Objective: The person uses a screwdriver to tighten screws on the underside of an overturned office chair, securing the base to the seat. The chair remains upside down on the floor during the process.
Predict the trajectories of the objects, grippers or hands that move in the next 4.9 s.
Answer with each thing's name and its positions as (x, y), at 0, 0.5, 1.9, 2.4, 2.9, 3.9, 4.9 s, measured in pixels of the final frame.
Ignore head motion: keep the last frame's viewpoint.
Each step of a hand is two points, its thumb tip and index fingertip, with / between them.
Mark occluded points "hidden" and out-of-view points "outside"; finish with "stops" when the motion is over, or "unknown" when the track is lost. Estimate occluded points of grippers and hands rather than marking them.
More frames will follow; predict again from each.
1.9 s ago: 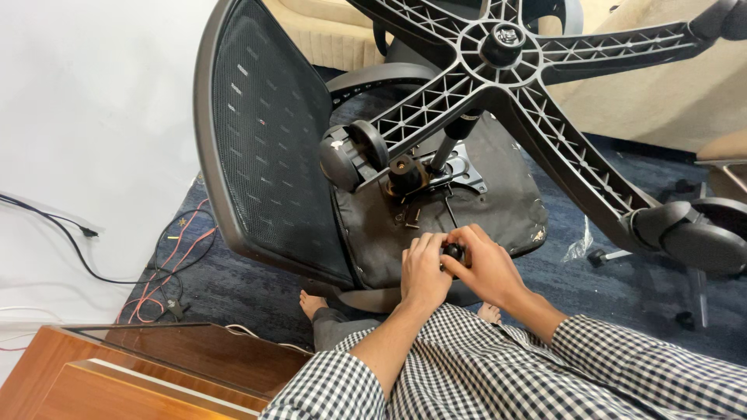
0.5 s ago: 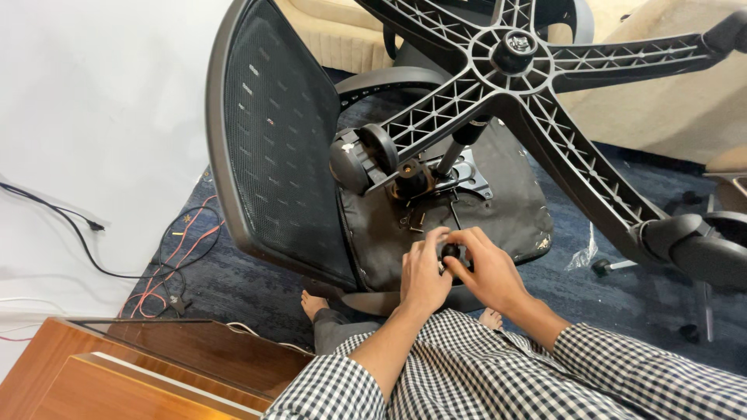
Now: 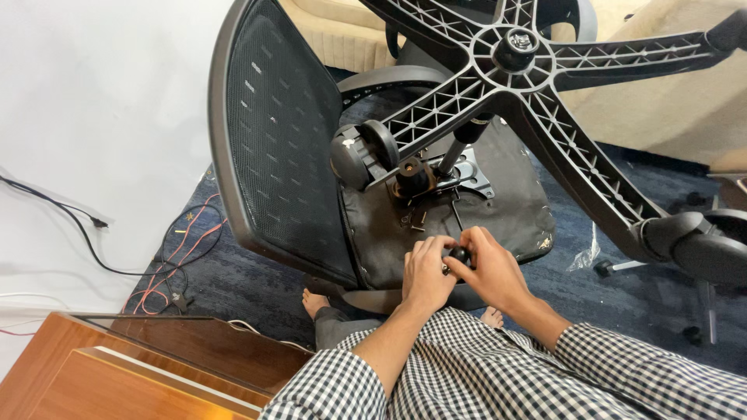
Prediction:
right hand: (449, 263)/(465, 248) (445, 264)/(452, 239) (445, 266)/(458, 245) (448, 264)/(458, 238) (453, 261)/(452, 240) (451, 269)/(463, 245) (451, 266)/(455, 243)

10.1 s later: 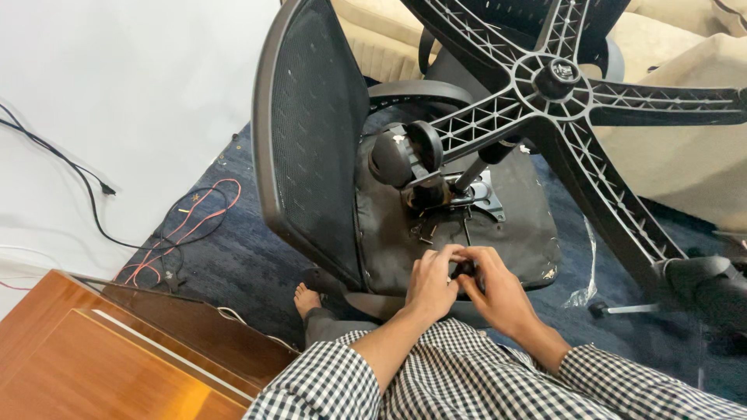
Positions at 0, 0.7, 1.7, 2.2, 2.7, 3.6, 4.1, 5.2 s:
left hand: (457, 279)/(461, 249) (457, 278)/(464, 253) (459, 278)/(462, 246) (459, 285)/(465, 260) (460, 276)/(466, 248) (464, 286)/(467, 257) (461, 285)/(468, 257) (461, 285)/(470, 263)
right hand: (461, 281)/(464, 254) (458, 279)/(464, 256) (466, 275)/(466, 255) (457, 281)/(474, 263) (463, 276)/(467, 254) (463, 274)/(481, 262) (458, 281)/(470, 260) (459, 283)/(477, 266)

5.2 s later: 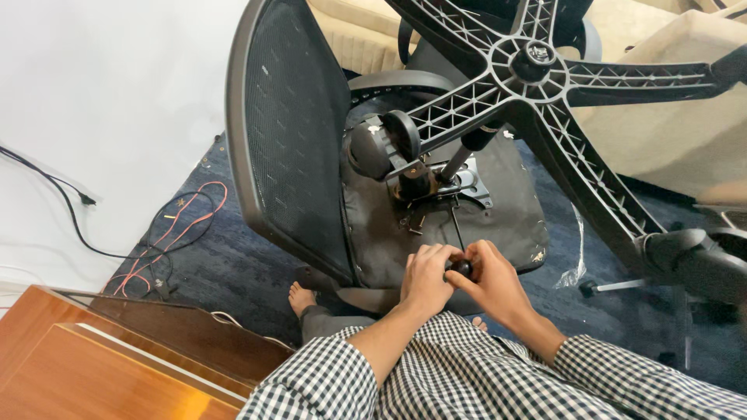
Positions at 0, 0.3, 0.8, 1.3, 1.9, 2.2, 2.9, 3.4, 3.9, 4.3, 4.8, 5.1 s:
black-handled screwdriver: (461, 268) (459, 262) (460, 264) (458, 252) (467, 256) stops
left hand: (453, 278)/(461, 254) (456, 273)/(460, 248) (447, 279)/(457, 242) (452, 267)/(452, 239) (464, 266)/(469, 244) (465, 267)/(461, 240) (455, 266)/(457, 237) (456, 267)/(459, 245) (456, 268)/(459, 229) (456, 267)/(461, 234) (457, 271)/(464, 247) (460, 272)/(462, 242)
right hand: (451, 275)/(468, 257) (455, 271)/(471, 253) (452, 273)/(467, 251) (459, 264)/(463, 238) (462, 260)/(477, 246) (460, 259)/(471, 242) (459, 259)/(464, 239) (454, 265)/(470, 249) (460, 264)/(467, 239) (461, 263)/(471, 241) stops

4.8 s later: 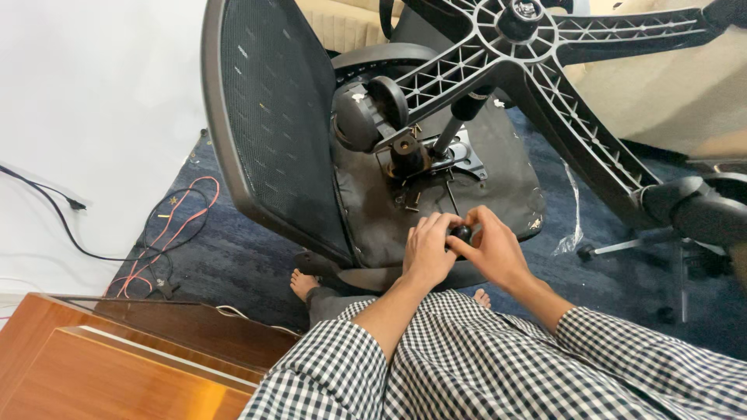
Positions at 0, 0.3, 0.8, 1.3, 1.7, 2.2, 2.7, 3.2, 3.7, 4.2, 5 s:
left hand: (455, 247)/(459, 221) (457, 247)/(457, 217) (443, 244)/(451, 219) (442, 239)/(444, 212) (448, 237)/(447, 211) (446, 244)/(447, 209) (447, 240)/(448, 218) (444, 236)/(442, 209) (447, 244)/(443, 211) (449, 244)/(446, 221) (448, 243)/(450, 218)
right hand: (452, 242)/(470, 223) (455, 237)/(467, 219) (449, 241)/(464, 219) (448, 238)/(452, 214) (451, 234)/(455, 211) (446, 239)/(453, 214) (446, 238)/(458, 217) (447, 234)/(452, 210) (445, 237)/(454, 217) stops

